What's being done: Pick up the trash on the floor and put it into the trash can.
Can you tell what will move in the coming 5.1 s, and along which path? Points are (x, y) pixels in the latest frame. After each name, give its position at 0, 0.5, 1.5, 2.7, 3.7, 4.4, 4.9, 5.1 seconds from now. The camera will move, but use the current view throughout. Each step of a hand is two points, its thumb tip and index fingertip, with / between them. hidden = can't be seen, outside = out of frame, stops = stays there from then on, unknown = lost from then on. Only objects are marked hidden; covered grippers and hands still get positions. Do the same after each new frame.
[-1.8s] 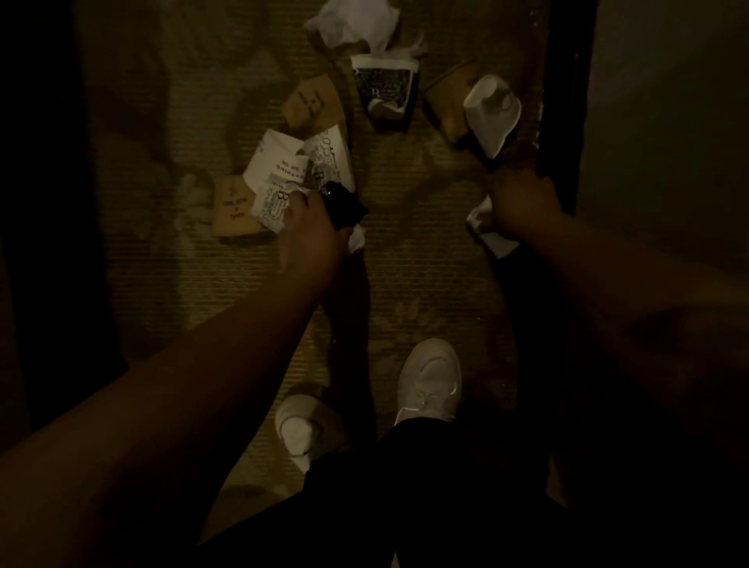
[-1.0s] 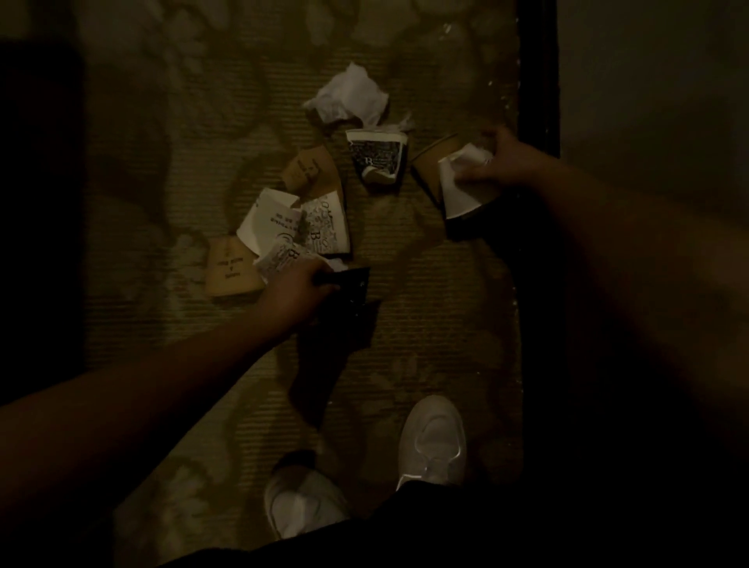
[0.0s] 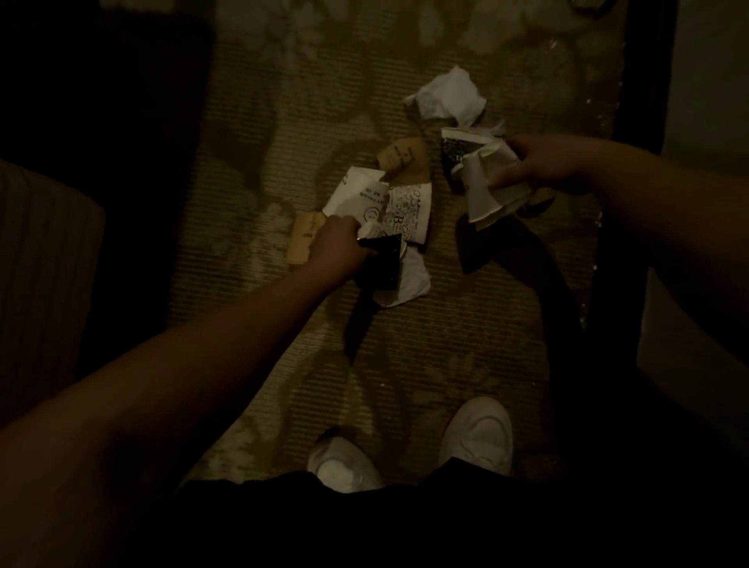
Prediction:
shiny black wrapper: (380, 261) (368, 202) (320, 6) hidden outside outside hidden hidden
flattened white paper cup: (503, 211) (520, 163) (505, 84) hidden outside hidden hidden hidden
crushed white paper cup: (490, 180) (524, 119) (499, 28) hidden outside outside stops
white paper cup with lettering: (357, 196) (358, 172) outside hidden outside outside hidden hidden
left hand: (375, 253)/(362, 238) (362, 197)/(358, 186) (304, 14)/(300, 9) unknown
right hand: (488, 183)/(482, 161) (519, 125)/(522, 107) (508, 1)/(496, 1) unknown

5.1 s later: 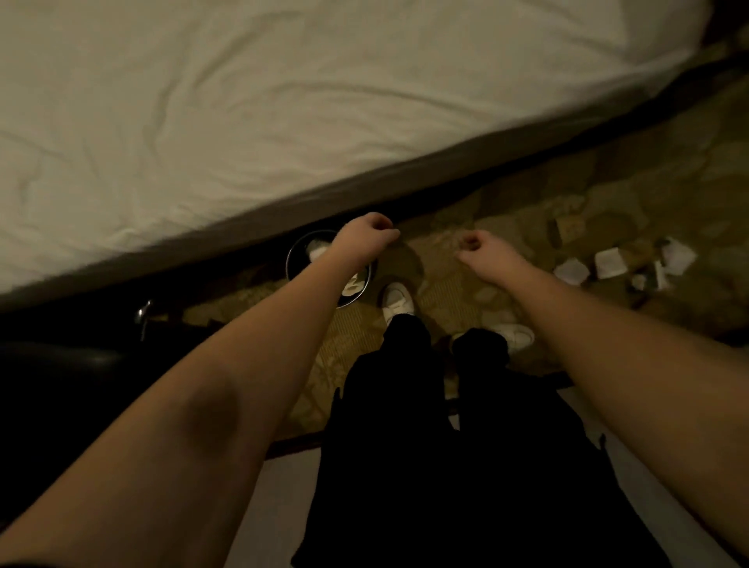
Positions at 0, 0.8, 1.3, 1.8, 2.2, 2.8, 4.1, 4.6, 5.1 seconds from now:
white patterned paper cup: (610, 262) (610, 262) (610, 262) (610, 262) (610, 262) (628, 264) (656, 237) (651, 236) (647, 236)
flattened brown paper cup: (569, 228) (569, 228) (569, 228) (569, 228) (575, 234) (618, 266) (648, 249) (640, 249) (634, 252)
flattened brown paper cup: (641, 250) (641, 250) (641, 250) (641, 250) (641, 250) (641, 250) (630, 258) (623, 258) hidden
flattened brown paper cup: (656, 312) (656, 312) (656, 312) (656, 312) (656, 312) (656, 312) (657, 288) (643, 272) (651, 296)
small crumpled white tissue: (571, 272) (571, 272) (571, 272) (571, 272) (565, 266) (624, 290) (672, 296) (658, 274) (666, 300)
left hand: (395, 230)/(390, 224) (656, 278)/(634, 267) (632, 262)/(619, 256) (577, 238)/(567, 226) (580, 243)/(575, 220) (613, 270)/(624, 260) (638, 253)/(644, 244) (639, 255)/(646, 238) (636, 255)/(640, 245)
right hand: (452, 250)/(460, 235) (672, 339)/(669, 334) (632, 328)/(629, 328) (582, 289)/(585, 283) (566, 274)/(577, 267) (626, 294)/(632, 297) (667, 294)/(657, 294) (658, 276)/(658, 278) (661, 301)/(666, 302)

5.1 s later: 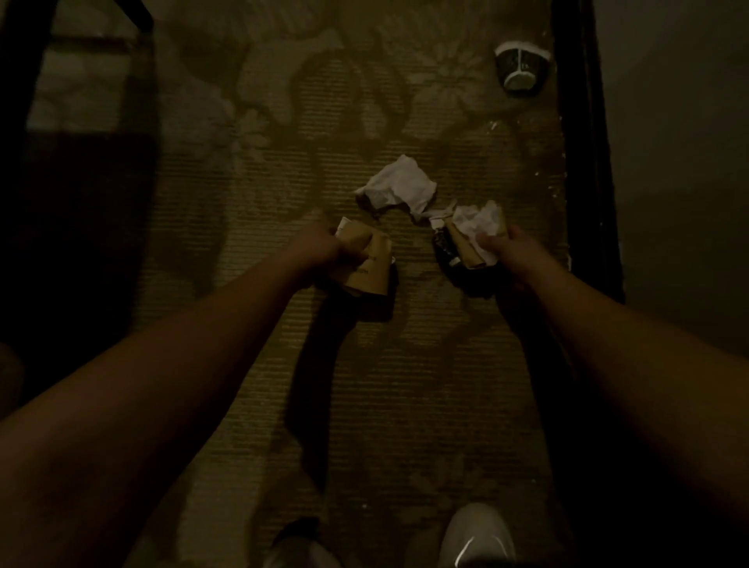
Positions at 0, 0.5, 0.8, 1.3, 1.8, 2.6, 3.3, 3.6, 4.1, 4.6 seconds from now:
white patterned paper cup: (343, 226) (398, 148) (385, 136) (364, 116) outside outside outside hidden hidden hidden
flattened brown paper cup: (365, 256) (419, 181) (421, 184) (390, 145) outside outside outside hidden hidden hidden
flattened brown paper cup: (463, 246) (489, 244) (486, 235) (511, 190) (546, 61) (499, 42) outside hidden hidden hidden
black patterned paper cup: (446, 244) (469, 240) (465, 230) (487, 182) (520, 61) (490, 39) outside hidden hidden hidden
black patterned paper cup: (522, 67) (522, 67) (522, 67) (522, 67) (522, 67) (499, 82) outside hidden hidden hidden
small crumpled white tissue: (479, 226) (507, 223) (503, 210) (532, 161) (581, 21) (525, 30) outside hidden hidden hidden
large crumpled white tissue: (398, 187) hidden hidden hidden hidden (391, 53) outside hidden hidden hidden
left hand: (368, 258)/(356, 241) (424, 178)/(405, 172) (428, 175)/(412, 178) (396, 144)/(385, 136) outside outside outside unknown
right hand: (478, 236)/(482, 223) (503, 227)/(509, 216) (502, 216)/(510, 205) (528, 167)/(540, 159) (564, 25)/(571, 58) (514, 30)/(523, 51) outside unknown

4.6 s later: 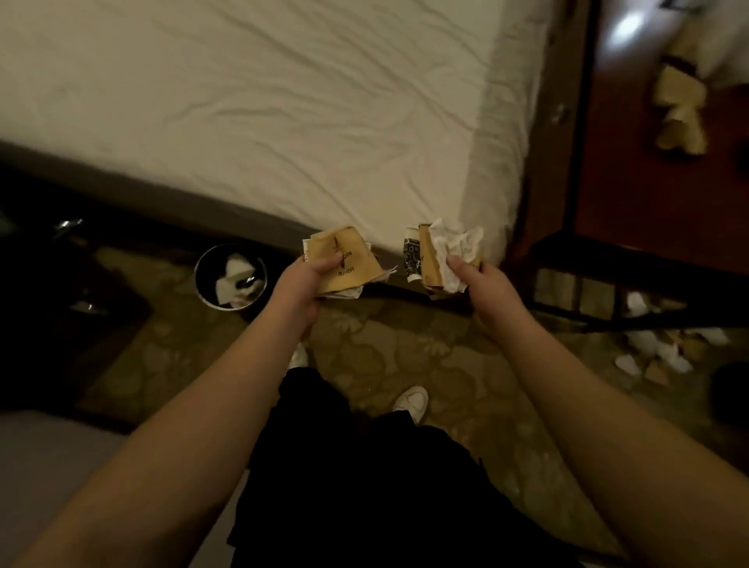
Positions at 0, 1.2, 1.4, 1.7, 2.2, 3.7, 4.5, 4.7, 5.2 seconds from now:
white patterned paper cup: (308, 248) (188, 269) (201, 260) hidden hidden hidden hidden hidden hidden
flattened brown paper cup: (344, 260) (205, 270) (215, 264) (224, 258) (221, 256) hidden hidden hidden hidden
flattened brown paper cup: (429, 256) (251, 263) (241, 264) hidden hidden hidden hidden hidden hidden
small crumpled white tissue: (455, 248) (250, 279) (242, 282) (242, 288) (242, 288) (242, 288) hidden hidden hidden
left hand: (339, 260)/(337, 255) (202, 269)/(196, 270) (212, 262)/(203, 264) (218, 258)/(205, 262) (224, 273)/(219, 257) (234, 147)/(245, 138) (672, 374)/(676, 351) (729, 445)/(721, 423) outside
right hand: (439, 256)/(442, 256) (238, 274)/(252, 271) (233, 276)/(247, 271) (234, 287)/(241, 262) (243, 276)/(246, 255) (291, 200)/(315, 176) (674, 469)/(706, 457) (737, 539)/outside outside

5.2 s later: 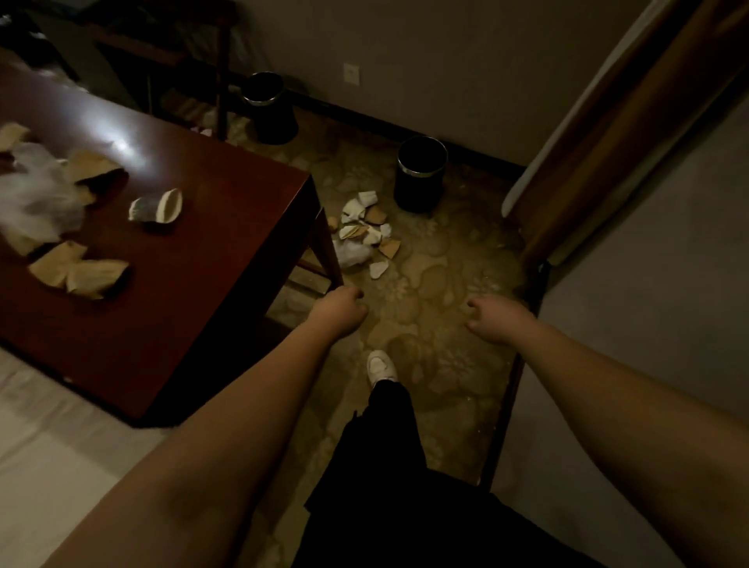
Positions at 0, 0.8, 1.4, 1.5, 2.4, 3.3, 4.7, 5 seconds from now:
small flattened white paper cup: (378, 269) (378, 269) (378, 269) (378, 269) (382, 268) (358, 253) (366, 257) (367, 246)
flattened brown paper cup: (390, 248) (390, 248) (390, 248) (390, 248) (388, 249) (392, 245) (383, 237) (389, 233)
left hand: (366, 301)/(362, 293) (369, 199)/(366, 204) (386, 219)/(383, 225) (381, 228)/(377, 234) (380, 272)/(375, 273) (351, 251)/(349, 251) (359, 256)/(352, 256) (360, 244)/(352, 243)
right hand: (463, 320)/(468, 301) (439, 189)/(440, 183) (430, 194)/(427, 192) (419, 204)/(418, 203) (391, 250)/(395, 244) (394, 240)/(392, 240) (387, 237)/(382, 232) (394, 233)/(386, 231)

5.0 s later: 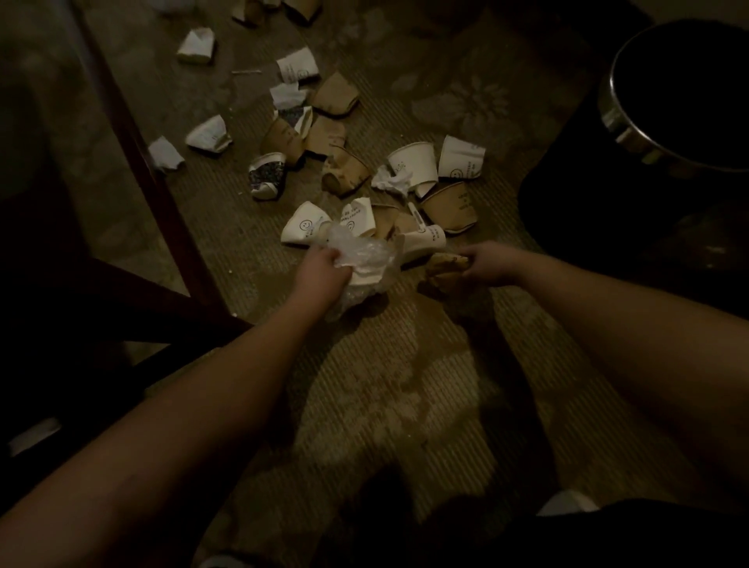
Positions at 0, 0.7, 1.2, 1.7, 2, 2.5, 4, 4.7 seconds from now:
small flattened white paper cup: (366, 276) (317, 128) hidden outside outside hidden hidden hidden
flattened brown paper cup: (447, 272) outside hidden outside outside outside hidden hidden
crumpled clear plastic bag: (362, 262) (341, 114) hidden outside outside outside hidden hidden
white smiley paper cup: (423, 242) (423, 242) (423, 242) (423, 242) (423, 242) (423, 242) (423, 242) (416, 276)
left hand: (348, 263)/(337, 248) (246, 108)/(250, 117) unknown
right hand: (456, 282)/(444, 261) outside/(712, 71) unknown

